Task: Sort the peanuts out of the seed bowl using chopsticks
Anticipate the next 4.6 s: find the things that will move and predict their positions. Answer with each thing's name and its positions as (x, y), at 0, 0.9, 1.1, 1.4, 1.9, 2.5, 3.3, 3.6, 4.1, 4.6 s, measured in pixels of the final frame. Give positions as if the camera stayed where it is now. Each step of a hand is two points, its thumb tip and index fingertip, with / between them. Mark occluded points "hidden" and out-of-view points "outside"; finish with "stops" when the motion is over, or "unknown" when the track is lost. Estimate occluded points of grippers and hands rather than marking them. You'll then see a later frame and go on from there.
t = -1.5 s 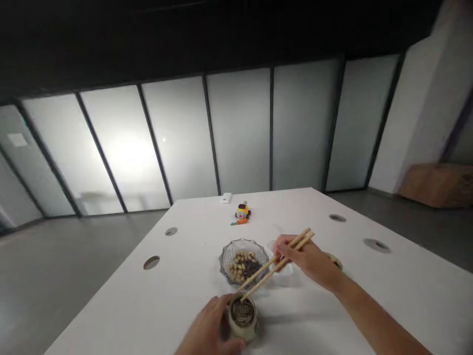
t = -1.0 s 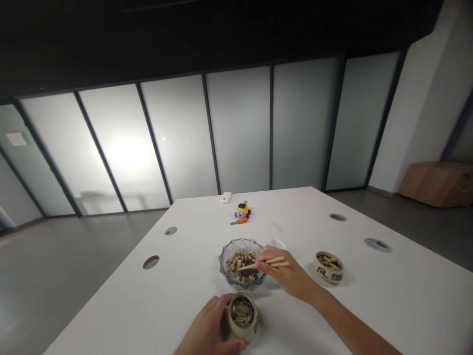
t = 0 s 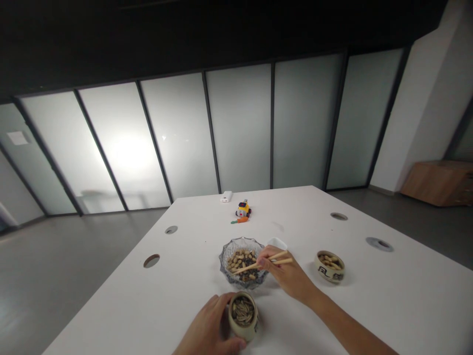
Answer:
wooden chopsticks: (263, 263) (271, 257) (267, 270) (269, 255) (263, 263) (265, 263) (267, 262) (267, 257) (271, 255) (266, 259)
right hand: (257, 256)/(259, 270) (273, 238)/(273, 254) (268, 243)/(271, 261) (265, 243)/(264, 257) (255, 256)/(256, 269) (257, 255)/(258, 269) (259, 254)/(265, 267) (260, 255)/(259, 263) (265, 245)/(264, 257) (259, 255)/(256, 262)

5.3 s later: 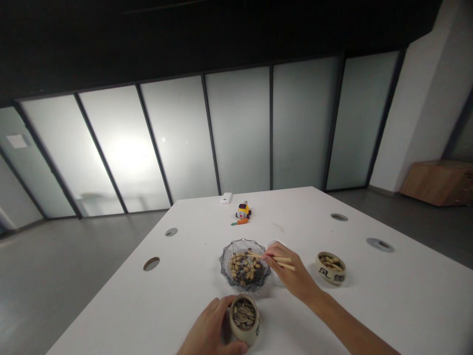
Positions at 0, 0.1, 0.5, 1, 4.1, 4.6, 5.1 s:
wooden chopsticks: (271, 260) (268, 262) (268, 265) (274, 251) (367, 318) (370, 318) (373, 323)
ceramic cup of sunflower seeds: (245, 319) (245, 319) (244, 319) (244, 320) (304, 242) (312, 243) (318, 245)
right hand: (263, 254)/(264, 265) (261, 258)/(262, 270) (261, 260)/(260, 272) (272, 241)/(270, 253) (346, 295)/(330, 308) (347, 296)/(332, 309) (345, 295)/(346, 318)

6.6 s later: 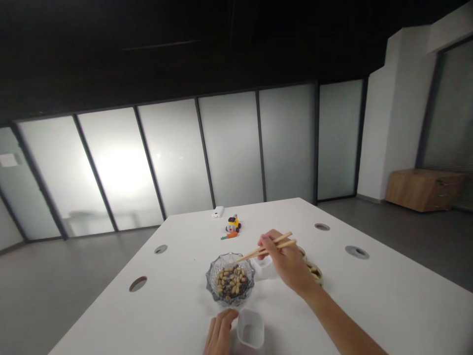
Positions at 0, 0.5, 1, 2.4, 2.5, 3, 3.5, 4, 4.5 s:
wooden chopsticks: (267, 248) (242, 275) (243, 275) (246, 270) (246, 269) (246, 269) (248, 268) (305, 239) (294, 236)
right hand: (261, 236)/(260, 252) (232, 264)/(237, 278) (232, 267)/(237, 279) (238, 257)/(243, 273) (237, 258)/(242, 274) (238, 259)/(242, 275) (240, 258)/(241, 273) (293, 229)/(302, 242) (282, 224)/(290, 242)

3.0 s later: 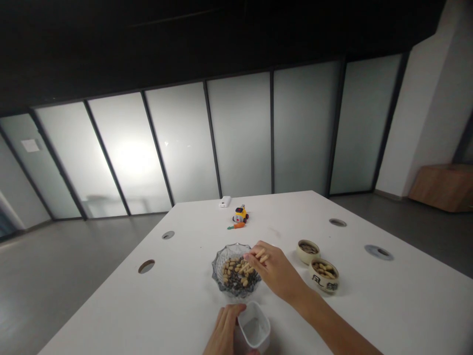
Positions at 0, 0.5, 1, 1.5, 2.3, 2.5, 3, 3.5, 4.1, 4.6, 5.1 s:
wooden chopsticks: (254, 262) (257, 261) (323, 235) (313, 232) (252, 269) (252, 270) (262, 257) (253, 266) (255, 263) (259, 257) (272, 273)
right hand: (246, 252)/(249, 267) (248, 251)/(249, 266) (310, 224)/(319, 238) (299, 218)/(307, 238) (243, 259)/(247, 275) (243, 261)/(246, 275) (251, 248)/(253, 264) (240, 261)/(246, 275) (244, 257)/(247, 270) (252, 249)/(254, 263) (260, 255)/(270, 268)

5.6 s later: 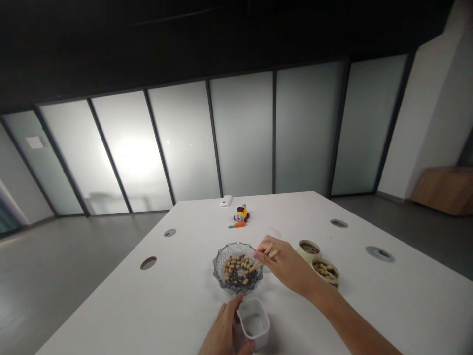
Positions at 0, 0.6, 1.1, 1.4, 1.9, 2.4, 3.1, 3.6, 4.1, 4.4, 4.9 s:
wooden chopsticks: (264, 257) (262, 260) (263, 257) (263, 259) (264, 257) (264, 258) (262, 258) (275, 248) (270, 256) (260, 262) (261, 259)
small round brown nut: hidden hidden hidden hidden hidden hidden hidden (242, 266) (259, 331) stops
left hand: (248, 350)/(243, 298) outside/(245, 298) outside/(246, 298) outside/(247, 300) stops
right hand: (252, 249)/(258, 263) (250, 254)/(257, 266) (251, 252)/(256, 264) (250, 254)/(257, 265) (251, 251)/(256, 263) (253, 253)/(258, 263) (252, 253)/(255, 264) (266, 241)/(268, 255) (260, 244)/(264, 259) (251, 250)/(254, 264) (251, 250)/(253, 263)

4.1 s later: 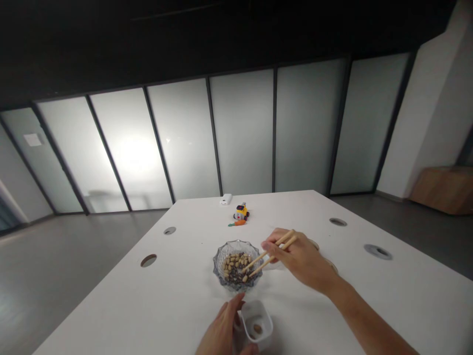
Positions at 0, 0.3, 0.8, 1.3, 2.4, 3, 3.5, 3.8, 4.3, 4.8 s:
wooden chopsticks: (270, 253) (259, 259) (261, 256) (258, 257) (260, 255) (261, 255) (280, 272) (280, 288) (267, 288) (269, 291)
right hand: (260, 241)/(264, 256) (251, 247)/(254, 262) (251, 248)/(252, 261) (248, 249)/(251, 262) (252, 247)/(255, 257) (254, 248)/(254, 260) (277, 264)/(275, 276) (276, 282)/(273, 292) (258, 283)/(257, 297) (262, 287)/(261, 300)

